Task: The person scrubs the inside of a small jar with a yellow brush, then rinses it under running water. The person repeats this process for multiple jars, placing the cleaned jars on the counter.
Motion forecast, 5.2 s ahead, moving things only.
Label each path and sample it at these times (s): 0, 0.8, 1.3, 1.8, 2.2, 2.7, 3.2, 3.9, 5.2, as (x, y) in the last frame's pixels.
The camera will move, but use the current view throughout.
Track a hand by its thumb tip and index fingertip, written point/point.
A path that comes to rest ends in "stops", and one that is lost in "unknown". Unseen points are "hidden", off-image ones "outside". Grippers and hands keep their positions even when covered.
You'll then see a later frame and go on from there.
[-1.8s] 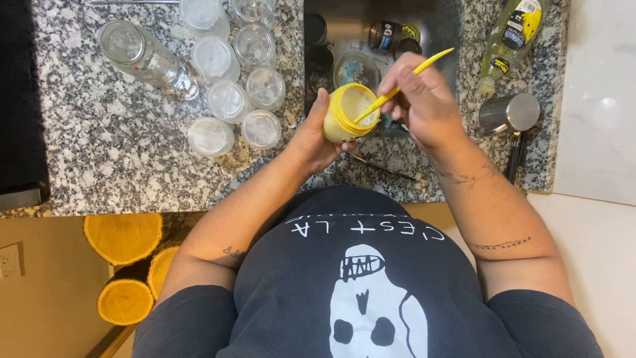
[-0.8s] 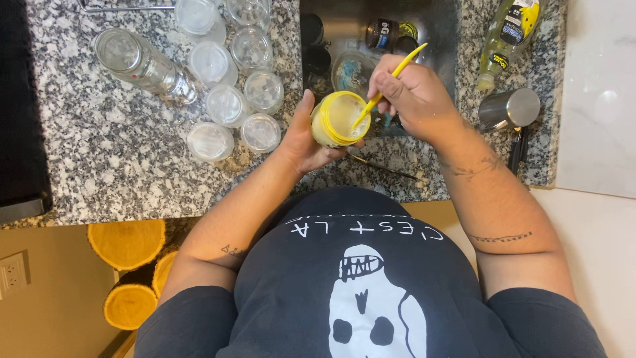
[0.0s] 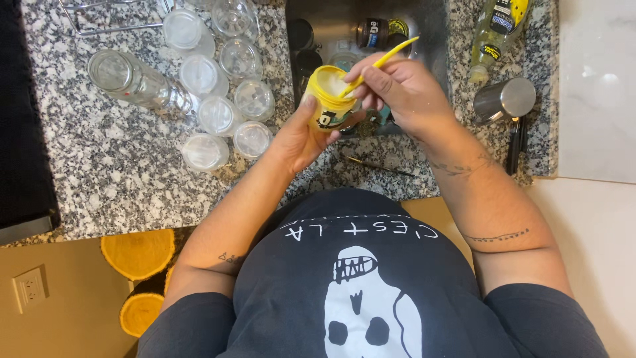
small yellow jar: (332, 97) (329, 103) (323, 113) (327, 88) (335, 105) (332, 106) (335, 109) (322, 114) (332, 106)
long yellow brush: (378, 65) (370, 57) (333, 60) (373, 84) (401, 106) (376, 123) (373, 137) (374, 138) (420, 149)
left hand: (312, 97)/(339, 84) (301, 78)/(350, 99) (310, 78)/(343, 102) (308, 101)/(315, 71) (311, 108)/(331, 83) (304, 104)/(335, 90) (310, 115)/(324, 83) (286, 107)/(334, 100) (303, 90)/(336, 93)
right hand: (364, 69)/(348, 81) (367, 38)/(355, 71) (316, 61)/(331, 94) (357, 82)/(353, 85) (392, 106)/(376, 97) (371, 132)/(359, 122) (367, 148)/(356, 135) (360, 139)/(351, 120) (398, 137)/(386, 135)

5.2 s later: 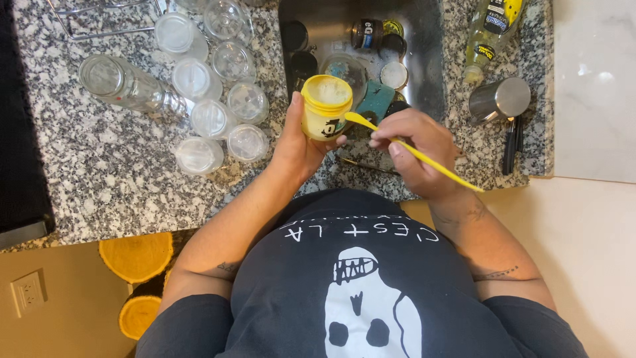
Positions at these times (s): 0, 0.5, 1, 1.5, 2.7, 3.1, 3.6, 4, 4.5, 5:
small yellow jar: (325, 107) (328, 109) (329, 116) (340, 122) (404, 130) (403, 128) (391, 129) (392, 136) (395, 140) (397, 134)
long yellow brush: (412, 151) (410, 152) (407, 148) (420, 155) (510, 154) (506, 149) (496, 130) (490, 120) (487, 111) (494, 107)
left hand: (295, 92)/(330, 95) (294, 89)/(338, 98) (298, 90)/(346, 108) (308, 95)/(364, 114) (389, 141)/(387, 102) (374, 132)/(388, 96) (360, 118)/(385, 102) (364, 117)/(391, 109) (368, 115)/(399, 114) (372, 111)/(398, 106)
right hand: (390, 139)/(378, 137) (391, 146)/(377, 140) (388, 138)/(373, 135) (402, 140)/(387, 141) (461, 148)/(469, 140) (468, 140)/(475, 139) (459, 126)/(465, 128) (453, 118)/(458, 119) (450, 114)/(455, 113) (469, 93)/(442, 108)

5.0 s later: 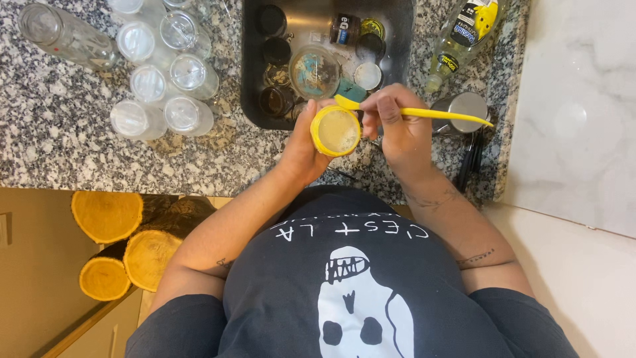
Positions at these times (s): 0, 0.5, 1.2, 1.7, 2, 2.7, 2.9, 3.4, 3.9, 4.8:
small yellow jar: (335, 130) (339, 136) (334, 128) (333, 125) (337, 126) (338, 127) (336, 124) (335, 121) (335, 117) (318, 100)
long yellow brush: (412, 112) (394, 116) (388, 108) (384, 101) (383, 95) (378, 89) (379, 90) (376, 82) (376, 78) (383, 137)
left hand: (308, 102)/(342, 103) (317, 104)/(345, 110) (315, 96)/(341, 110) (314, 92)/(338, 108) (320, 92)/(343, 114) (327, 94)/(348, 119) (325, 89)/(347, 115) (323, 87)/(347, 111) (326, 85)/(347, 109) (289, 75)/(328, 86)
right hand: (386, 94)/(365, 107) (366, 103)/(349, 116) (360, 100)/(346, 116) (354, 93)/(342, 109) (351, 87)/(338, 107) (351, 83)/(340, 105) (350, 84)/(340, 108) (349, 74)/(338, 97) (346, 76)/(339, 102) (360, 119)/(346, 118)

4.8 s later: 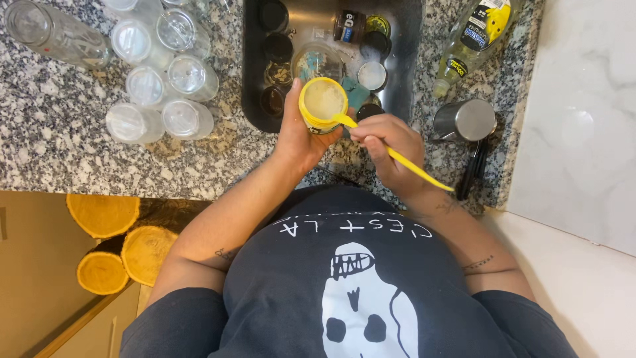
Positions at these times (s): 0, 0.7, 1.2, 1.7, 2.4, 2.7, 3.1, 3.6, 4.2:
small yellow jar: (323, 105) (328, 109) (327, 116) (329, 124) (333, 121) stops
long yellow brush: (393, 152) (374, 141) (381, 144) (384, 139) (387, 151) (387, 153) (371, 153) (370, 159) (368, 151)
left hand: (294, 81)/(334, 90) (301, 89)/(332, 97) (302, 93)/(336, 104) (312, 95)/(347, 112) (301, 102)/(335, 103) (299, 103)/(332, 101) (301, 109)/(318, 95) (297, 106)/(321, 96) (296, 104)/(329, 99)
right hand: (369, 133)/(354, 131) (359, 130)/(352, 126) (352, 134)/(360, 130) (348, 129)/(354, 132) (362, 123)/(366, 136) (358, 128)/(362, 132) (353, 147)/(359, 137) (355, 150)/(359, 146) (357, 144)/(360, 145)

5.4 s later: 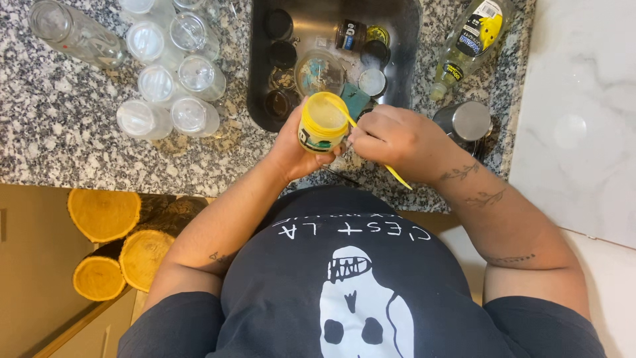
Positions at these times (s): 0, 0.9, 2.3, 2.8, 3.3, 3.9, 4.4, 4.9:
small yellow jar: (323, 122) (310, 151) (321, 114) (328, 112) (329, 113) (324, 111) (323, 117) (319, 125)
long yellow brush: (370, 146) (364, 147) (389, 117) (365, 149) (364, 148) (363, 141) (364, 147) (366, 148)
left hand: (306, 98)/(339, 118) (335, 126)/(338, 161) (295, 108)/(324, 101) (297, 106)/(328, 96) (300, 111)/(317, 90) (295, 106)/(319, 91) (288, 102)/(331, 108) (289, 103)/(343, 127)
right hand: (356, 131)/(358, 142) (350, 151)/(345, 159) (366, 115)/(361, 112) (354, 135)/(350, 131) (350, 137)/(348, 130) (363, 140)/(346, 121) (354, 147)/(354, 142) (362, 148)/(355, 142)

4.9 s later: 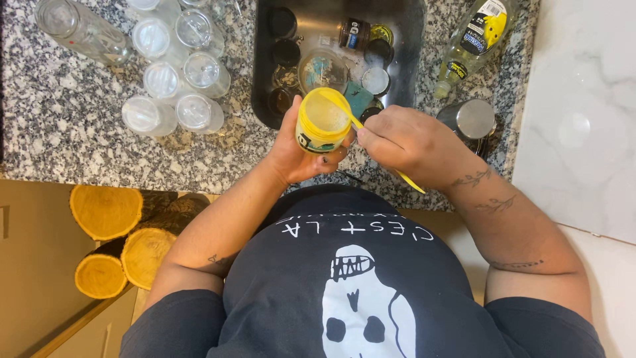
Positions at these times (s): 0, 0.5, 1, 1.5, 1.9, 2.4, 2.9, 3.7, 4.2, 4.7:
small yellow jar: (324, 120) (329, 119) (330, 123) (337, 136) (342, 147) (346, 152) (349, 150) (323, 102) (318, 105) (316, 102)
long yellow brush: (372, 142) (383, 125) (381, 114) (381, 116) (378, 107) (355, 100) (318, 121) (332, 137) (348, 139) (341, 129)
left hand: (294, 98)/(348, 122) (297, 100)/(354, 122) (297, 104)/(348, 118) (304, 113)/(358, 135) (323, 113)/(365, 153) (336, 119)/(366, 145) (341, 123)/(363, 154) (292, 95)/(314, 83) (291, 85)/(328, 104) (288, 86)/(320, 88)
right hand: (368, 142)/(361, 137) (364, 124)/(360, 115) (391, 107)/(385, 110) (393, 103)/(380, 110) (377, 97)/(366, 108) (345, 98)/(347, 113) (318, 142)/(339, 144) (333, 135)/(326, 123) (341, 128)/(336, 124) (336, 116)/(323, 99)

